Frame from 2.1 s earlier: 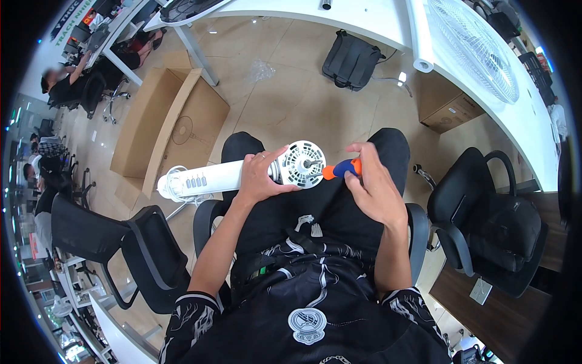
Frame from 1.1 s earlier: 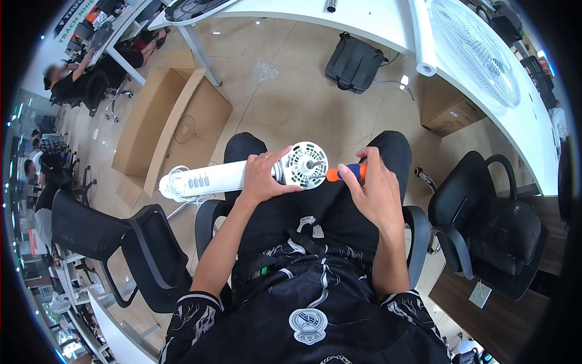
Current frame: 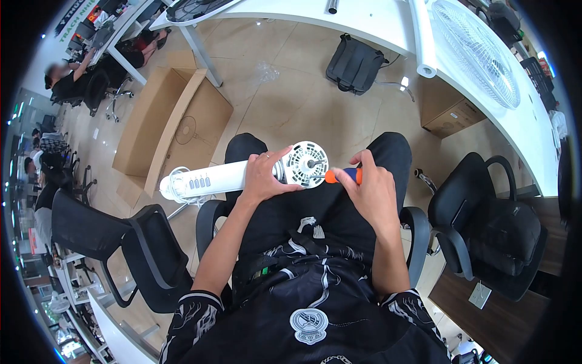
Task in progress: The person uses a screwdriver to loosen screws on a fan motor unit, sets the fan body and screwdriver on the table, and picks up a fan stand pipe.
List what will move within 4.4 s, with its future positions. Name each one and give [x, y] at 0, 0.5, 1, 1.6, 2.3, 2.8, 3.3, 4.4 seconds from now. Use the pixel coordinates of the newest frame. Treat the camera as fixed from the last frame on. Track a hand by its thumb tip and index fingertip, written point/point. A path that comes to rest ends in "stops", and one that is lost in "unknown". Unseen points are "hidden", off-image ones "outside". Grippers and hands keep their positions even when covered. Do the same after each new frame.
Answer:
orange and blue screwdriver: [339, 176] [340, 177] [340, 178] [342, 177] [351, 174] [411, 151] [380, 16] [375, 10]
left hand: [300, 190]/[291, 148] [300, 189]/[290, 148] [300, 189]/[290, 148] [300, 188]/[291, 148] [300, 187]/[290, 147] [298, 188]/[288, 145] [296, 182]/[290, 137] [285, 181]/[282, 136]
right hand: [336, 176]/[355, 167] [341, 175]/[359, 163] [338, 176]/[355, 161] [337, 173]/[357, 161] [352, 164]/[373, 178] [412, 121]/[412, 131] [369, 13]/[375, 18] [374, 12]/[379, 10]

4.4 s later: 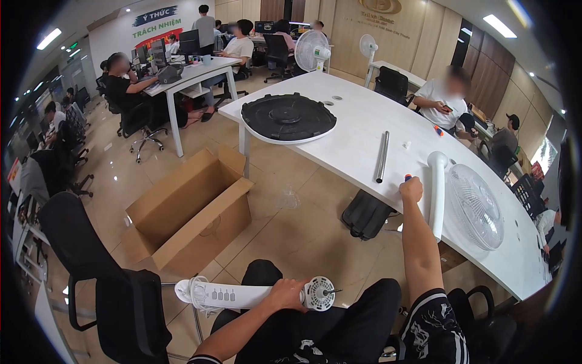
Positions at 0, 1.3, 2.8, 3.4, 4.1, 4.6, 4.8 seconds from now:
white fan body with motor: [259, 297] [271, 299] [266, 298] stops
orange and blue screwdriver: [407, 183] [339, 305] [368, 313] [361, 311] [357, 310] stops
left hand: [306, 311]/[313, 277] [295, 324]/[316, 291] stops
right hand: [406, 185]/[410, 183] [331, 309]/[335, 305] [367, 297]/[368, 297] [359, 311]/[366, 302] [352, 306]/[366, 296] [362, 302]/[369, 291] [363, 303]/[370, 292]

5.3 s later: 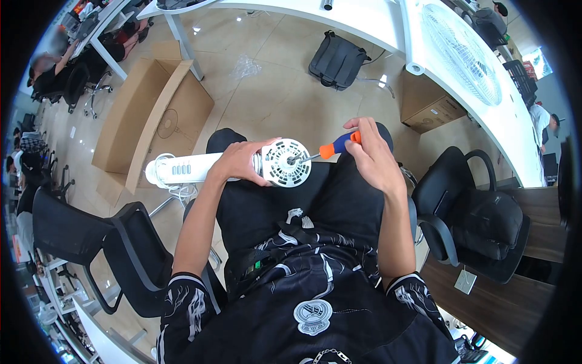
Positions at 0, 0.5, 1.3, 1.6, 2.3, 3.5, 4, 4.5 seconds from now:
orange and blue screwdriver: [336, 147] [328, 151] [329, 151] [334, 151] [335, 156] [360, 149] [360, 166] [331, 169]
right hand: [346, 138]/[350, 126] [331, 138]/[341, 134] [335, 137]/[346, 132] [342, 134]/[355, 126] [337, 151]/[355, 133] [359, 142]/[373, 145] [368, 162]/[373, 164] [338, 175]/[345, 161]

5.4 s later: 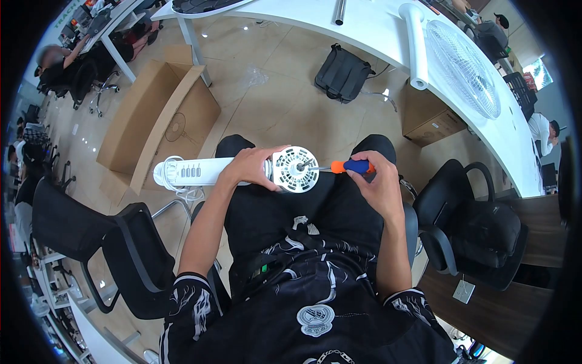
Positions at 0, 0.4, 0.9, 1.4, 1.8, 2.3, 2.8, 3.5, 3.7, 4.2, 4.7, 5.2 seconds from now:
orange and blue screwdriver: [346, 167] [335, 152] [334, 151] [336, 155] [331, 152] [335, 155] [334, 157] [334, 182] [328, 177] stops
right hand: [351, 172]/[356, 159] [336, 152]/[348, 136] [339, 148]/[347, 133] [341, 151]/[349, 133] [338, 152]/[339, 135] [341, 159]/[348, 141] [340, 167]/[343, 146] [345, 190]/[343, 171] [339, 189]/[337, 169] [340, 187]/[337, 168] [343, 185]/[335, 167] [344, 184]/[331, 168]

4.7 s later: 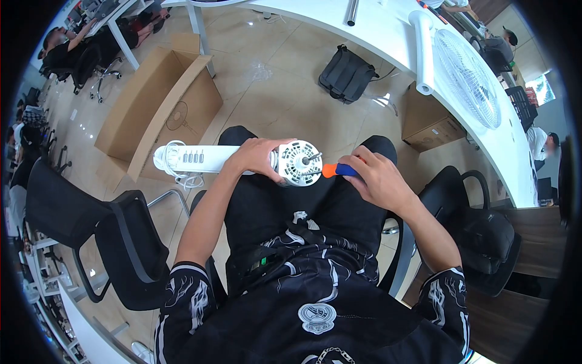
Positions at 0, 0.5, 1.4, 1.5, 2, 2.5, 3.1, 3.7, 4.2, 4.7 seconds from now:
orange and blue screwdriver: [336, 169] [335, 168] [333, 167] [332, 167] [325, 162] [331, 166] [328, 167] [330, 164] [336, 167] [326, 171]
right hand: [349, 180]/[343, 161] [350, 179]/[339, 162] [357, 175]/[340, 168] [356, 173]/[337, 167] [323, 166]/[337, 146] [332, 161]/[342, 145] [329, 167]/[340, 153] [339, 174]/[343, 151] [338, 176]/[338, 157] [323, 180]/[332, 161]

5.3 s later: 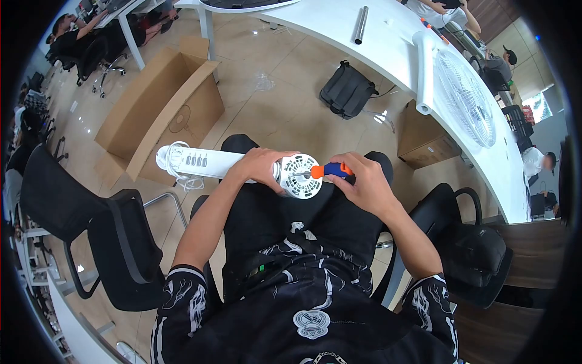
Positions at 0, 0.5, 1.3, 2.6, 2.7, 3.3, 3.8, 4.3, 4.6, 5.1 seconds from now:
orange and blue screwdriver: [326, 170] [326, 169] [321, 170] [317, 162] [317, 160] [314, 161] [340, 155] stops
right hand: [330, 180]/[334, 162] [332, 179]/[334, 163] [334, 179]/[326, 164] [317, 165]/[328, 147] [318, 163]/[330, 147] [313, 164]/[325, 150] [347, 156]/[353, 146] [348, 159]/[352, 147] [348, 158]/[351, 146] [347, 160]/[347, 146]

